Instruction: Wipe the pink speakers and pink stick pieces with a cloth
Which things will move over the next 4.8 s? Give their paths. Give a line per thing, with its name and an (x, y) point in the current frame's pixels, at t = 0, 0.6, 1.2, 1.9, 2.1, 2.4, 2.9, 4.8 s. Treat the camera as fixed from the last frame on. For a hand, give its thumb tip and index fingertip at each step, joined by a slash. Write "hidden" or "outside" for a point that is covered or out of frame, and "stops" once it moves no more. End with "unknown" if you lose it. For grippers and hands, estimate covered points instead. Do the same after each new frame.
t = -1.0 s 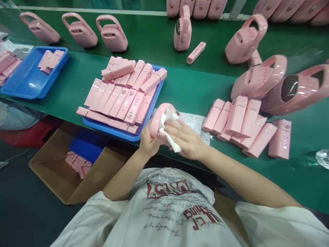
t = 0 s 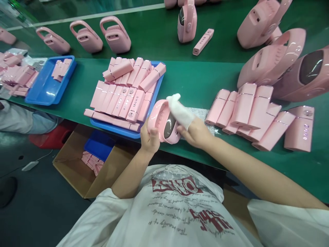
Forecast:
pink speaker with handle: (164, 123) (175, 127) (171, 127) (166, 99) (165, 101) (175, 108) (172, 111) (177, 66)
white wiping cloth: (180, 111) (189, 106) (187, 107) (171, 119) (172, 119) (186, 111) (209, 97) (184, 117)
left hand: (152, 127)/(163, 109) (162, 133)/(169, 112) (150, 134)/(166, 111) (159, 91)/(177, 96) (153, 93)/(170, 96) (146, 94)/(164, 97) (146, 97)/(163, 100) (175, 56)/(168, 50)
right hand: (177, 133)/(165, 115) (192, 103)/(182, 118) (192, 105)/(176, 115) (173, 144)/(161, 126) (173, 143)/(160, 130) unknown

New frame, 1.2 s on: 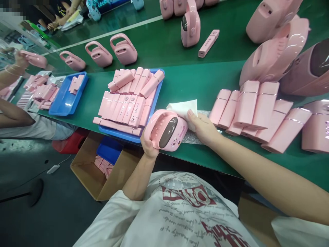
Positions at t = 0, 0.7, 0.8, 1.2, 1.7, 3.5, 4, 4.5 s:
pink speaker with handle: (167, 131) (161, 104) (161, 106) (172, 113) (169, 116) (174, 72) stops
pink speaker with handle: (124, 50) (124, 50) (124, 50) (124, 50) (124, 50) (124, 50) (124, 50) (134, 17)
white wiping cloth: (184, 111) (167, 123) (169, 123) (181, 115) (203, 100) (181, 120) hidden hidden
left hand: (147, 139)/(162, 116) (154, 98)/(172, 102) (150, 100)/(166, 102) (143, 102)/(161, 103) (143, 105)/(160, 106) (171, 63)/(164, 59) (142, 23)/(135, 18) outside
right hand: (187, 109)/(175, 119) (170, 147)/(158, 130) (171, 147)/(158, 134) unknown

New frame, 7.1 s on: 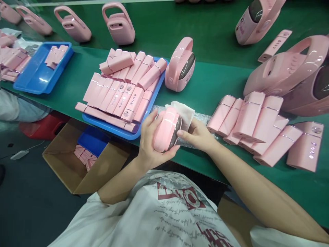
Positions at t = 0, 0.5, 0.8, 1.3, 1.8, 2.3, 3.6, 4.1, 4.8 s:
pink speaker with handle: (167, 130) (163, 126) (164, 128) (171, 138) (165, 136) (163, 113) (213, 70) (207, 69) (207, 69)
pink speaker with handle: (120, 26) (120, 26) (120, 26) (120, 26) (120, 26) (120, 26) (120, 26) (120, 26) (140, 19)
white wiping cloth: (184, 114) (183, 114) (194, 114) (200, 115) (190, 119) (181, 123) (246, 92) (219, 105) (208, 139)
left hand: (178, 145)/(164, 116) (170, 141)/(160, 116) (135, 119)/(154, 109) (141, 119)/(164, 112) (129, 109)/(155, 107) (145, 107)/(164, 98) (216, 77)/(213, 70) (181, 24)/outside outside
right hand: (176, 131)/(172, 118) (182, 119)/(183, 131) (196, 121)/(184, 126) (200, 143)/(189, 119) unknown

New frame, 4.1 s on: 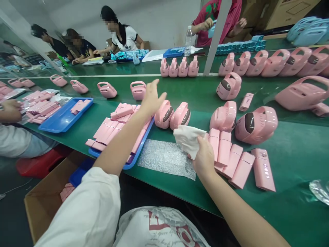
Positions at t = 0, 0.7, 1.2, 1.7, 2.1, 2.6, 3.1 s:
pink speaker with handle: (138, 91) (142, 90) (137, 106) (154, 156) (156, 153) (154, 156) (150, 155)
white wiping cloth: (189, 139) (185, 165) (178, 158) (177, 149) (177, 142) (165, 143) (158, 149)
left hand: (163, 96)/(157, 81) (144, 82)/(141, 79) (132, 94)/(135, 95) (147, 162)/(159, 155) (158, 160)/(155, 140) (143, 152)/(155, 149) (141, 149)/(151, 152)
right hand: (198, 134)/(192, 136) (174, 146)/(170, 139) (183, 135)/(181, 143) unknown

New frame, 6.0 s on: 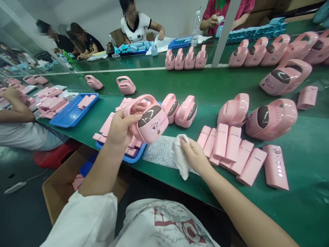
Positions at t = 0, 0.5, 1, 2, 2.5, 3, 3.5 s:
pink speaker with handle: (150, 121) (161, 83) (165, 69) stops
pink speaker with handle: (126, 86) (126, 86) (126, 86) (126, 86) (126, 86) (128, 79) (130, 70)
white wiping cloth: (180, 155) (162, 163) (163, 159) (162, 164) (164, 162) (169, 151) (173, 147)
pink stick piece: (221, 141) (221, 141) (221, 141) (191, 71) (171, 82) (177, 75) (177, 75)
right hand: (181, 139)/(178, 147) (171, 166)/(164, 163) (170, 162)/(166, 160) (168, 166)/(164, 163) (168, 165)/(165, 161) (168, 153)/(163, 153) (178, 133)/(176, 141)

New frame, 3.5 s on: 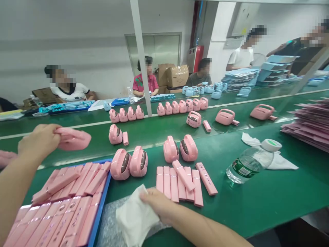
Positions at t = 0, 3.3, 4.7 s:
pink speaker with handle: (72, 139) hidden (124, 227)
white wiping cloth: (136, 215) (116, 244) (135, 203)
right hand: (137, 195)/(139, 204) outside (133, 202)/(139, 216)

